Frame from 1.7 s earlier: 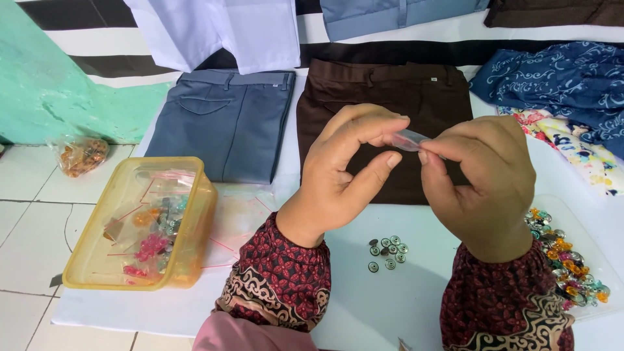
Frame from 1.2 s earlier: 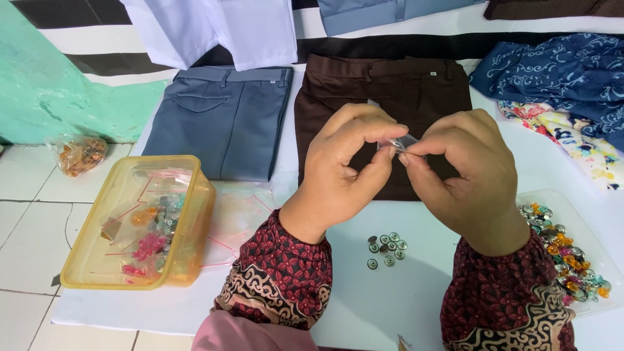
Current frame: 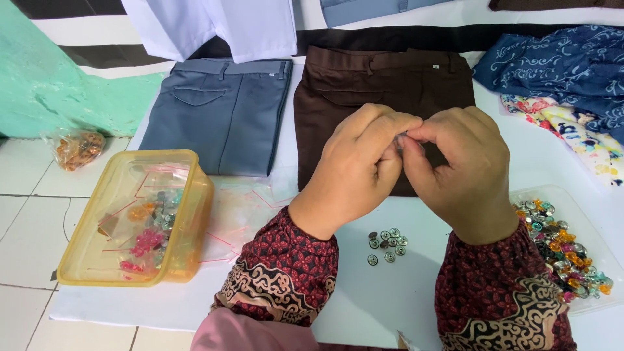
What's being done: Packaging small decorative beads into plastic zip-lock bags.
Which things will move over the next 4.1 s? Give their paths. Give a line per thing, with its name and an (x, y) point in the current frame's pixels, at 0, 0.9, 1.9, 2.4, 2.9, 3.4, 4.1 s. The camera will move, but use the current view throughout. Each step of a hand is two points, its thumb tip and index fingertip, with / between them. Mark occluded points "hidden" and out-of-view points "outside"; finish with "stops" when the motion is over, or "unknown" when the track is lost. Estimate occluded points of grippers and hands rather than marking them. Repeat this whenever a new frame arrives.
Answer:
small clear zip-lock bag with red seal: (400, 141) (401, 129) (397, 117) (392, 118) (399, 120) (392, 127) (412, 148)
left hand: (384, 139)/(417, 125) (398, 142)/(404, 112) (343, 106)/(346, 108) (337, 97)/(343, 100) (422, 162)/(425, 107) (411, 138)/(420, 115) (408, 147)/(409, 116)
right hand: (411, 132)/(414, 140) (424, 130)/(405, 136) (444, 123)/(437, 133) (436, 122)/(432, 133) (428, 134)/(419, 142) (424, 137)/(420, 138) (411, 155)/(419, 141)

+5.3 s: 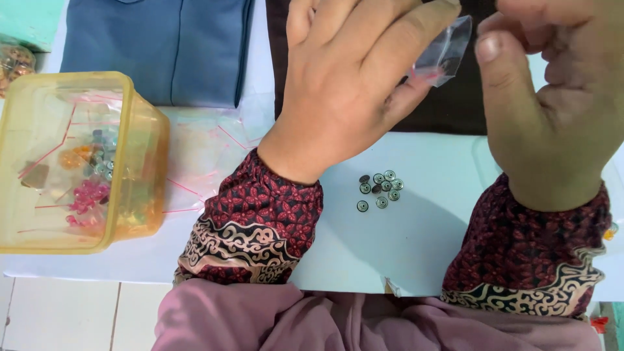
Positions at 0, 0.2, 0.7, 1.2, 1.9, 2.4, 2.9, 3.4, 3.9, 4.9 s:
small clear zip-lock bag with red seal: (439, 57) (397, 96) (354, 169) (358, 175) (368, 189) (359, 180) (337, 172) (361, 198) (333, 181) (358, 195)
round metallic button: (390, 175) (390, 175) (390, 175) (388, 164) (371, 171) hidden hidden hidden hidden hidden
left hand: (441, 57)/(445, 13) (418, 116)/(411, 68) (367, 185)/(361, 147) (368, 195)/(367, 157) (378, 211)/(381, 168) (373, 202)/(372, 158) (352, 194)/(341, 143) (380, 217)/(379, 177) (348, 195)/(337, 146) (377, 213)/(378, 173)
right hand: (490, 37)/(494, 26) (442, 99)/(447, 86) (404, 180)/(397, 162) (400, 178)/(394, 173) (393, 189)/(395, 185) (405, 175)/(405, 166) (398, 200)/(401, 196) (395, 203)/(400, 191) (387, 187)/(388, 180) (395, 191)/(399, 175)

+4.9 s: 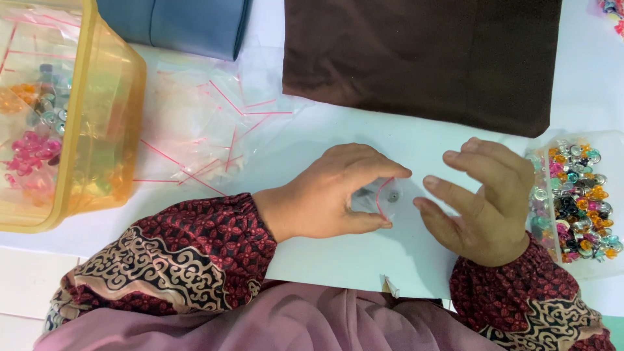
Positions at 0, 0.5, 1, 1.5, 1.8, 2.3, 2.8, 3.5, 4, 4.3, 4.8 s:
small clear zip-lock bag with red seal: (375, 196) (359, 163) (372, 187) (350, 163) (352, 147) (361, 168) (349, 145) (315, 123) (380, 213) (344, 126) (344, 137)
round metallic button: (393, 172) (393, 173) (421, 199) hidden hidden hidden hidden hidden hidden hidden hidden
round dark metallic button: (391, 182) (391, 182) (391, 182) (391, 182) (390, 184) (412, 183) hidden hidden hidden hidden hidden
round metallic button: (393, 195) (393, 195) (393, 195) (393, 195) (393, 195) (393, 195) (393, 195) (393, 199) (403, 207) hidden hidden
left hand: (393, 219)/(405, 175) (377, 196)/(382, 141) (385, 211)/(396, 164) (371, 189)/(368, 123) (365, 177)/(364, 114) (376, 193)/(382, 142) (367, 166)/(366, 112) (310, 130)/(339, 75) (383, 237)/(409, 197) (358, 157)/(362, 104) (363, 162)/(362, 109)
right hand: (418, 197)/(429, 180) (400, 174)/(395, 169) (424, 199)/(428, 196) (416, 175)/(405, 177) (402, 186)/(391, 184) (423, 182)/(421, 184) (421, 180)/(420, 180) (395, 202)/(398, 200) (411, 222)/(419, 207) (419, 182)/(423, 175) (386, 169)/(382, 171)

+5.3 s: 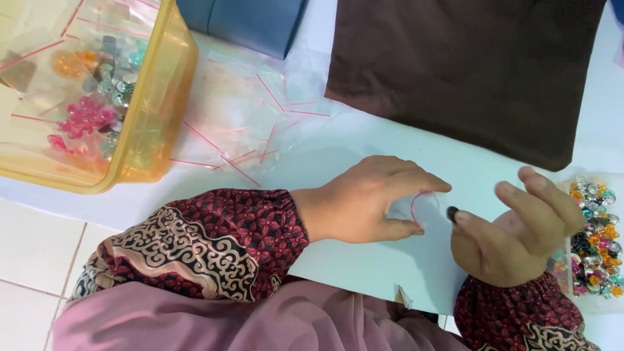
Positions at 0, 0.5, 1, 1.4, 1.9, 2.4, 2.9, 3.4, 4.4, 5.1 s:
small clear zip-lock bag with red seal: (417, 209) (391, 147) (393, 154) (408, 206) (381, 133) (383, 138) (396, 184) (408, 216) (402, 203) (406, 206)
round metallic button: (402, 191) (402, 191) (407, 192) (445, 215) hidden hidden hidden hidden hidden hidden
round metallic button: (394, 209) (394, 209) (394, 209) (394, 209) (394, 209) (395, 204) (438, 206) hidden hidden hidden
left hand: (421, 230)/(442, 190) (405, 167)/(415, 115) (404, 174)/(416, 129) (408, 225)/(432, 187) (397, 160)/(404, 107) (396, 162)/(403, 103) (399, 205)/(422, 162) (406, 235)/(433, 197) (407, 220)/(426, 190) (406, 202)/(410, 197)
right hand: (470, 215)/(462, 219) (418, 192)/(411, 179) (411, 195)/(411, 194) (450, 220)/(453, 217) (410, 211)/(411, 197) (398, 214)/(386, 212) (438, 218)/(434, 216) (422, 223)/(427, 226) (428, 226)/(425, 221) (429, 249)/(422, 222)

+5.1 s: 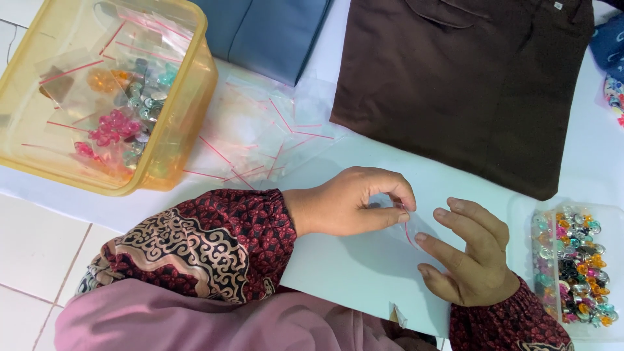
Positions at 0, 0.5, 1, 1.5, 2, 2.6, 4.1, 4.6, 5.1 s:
small clear zip-lock bag with red seal: (405, 220) (416, 223) (421, 220) (421, 219) (421, 220) (425, 218) (423, 220) (422, 222) (414, 227)
left hand: (405, 216)/(409, 212) (408, 223)/(410, 218) (407, 220)/(405, 212) (406, 215)/(404, 213) (405, 212)/(402, 216) (407, 210)/(400, 211) (406, 209)/(400, 217) (410, 213)/(401, 215) (403, 234)/(405, 216)
right hand: (426, 262)/(420, 237) (430, 232)/(442, 219) (441, 228)/(442, 224) (443, 225)/(446, 223) (441, 225)/(445, 225) (444, 224)/(448, 224) (442, 225)/(447, 226) (440, 228)/(442, 227) (442, 234)/(446, 232)

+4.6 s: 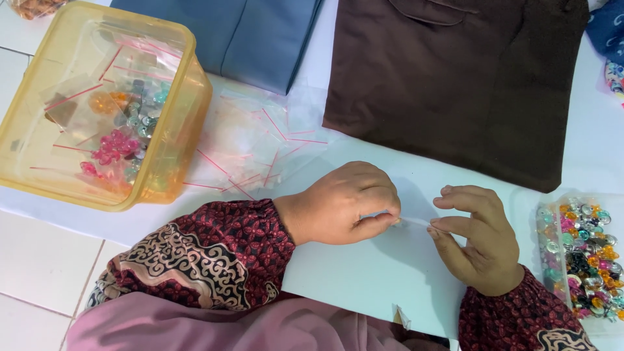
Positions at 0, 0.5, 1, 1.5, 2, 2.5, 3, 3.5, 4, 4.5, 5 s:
small clear zip-lock bag with red seal: (414, 222) (407, 228) (420, 222) (422, 221) (421, 219) (417, 218) (422, 222) (428, 231) (437, 224) (424, 218) (422, 216)
left hand: (399, 214)/(390, 216) (396, 234)/(397, 217) (398, 224)/(391, 220) (398, 224)/(390, 218) (398, 243)/(400, 216) (396, 225)/(402, 216) (396, 232)/(407, 220) (398, 232)/(407, 220) (399, 224)/(398, 223) (399, 232)/(396, 223) (399, 232)/(404, 223)
right hand: (434, 227)/(436, 226) (436, 232)/(439, 231) (406, 238)/(405, 216) (418, 229)/(414, 222) (421, 231)/(414, 220) (404, 242)/(404, 216) (411, 231)/(405, 219) (410, 233)/(405, 224) (408, 234)/(407, 221) (413, 236)/(408, 226) (413, 233)/(406, 220)

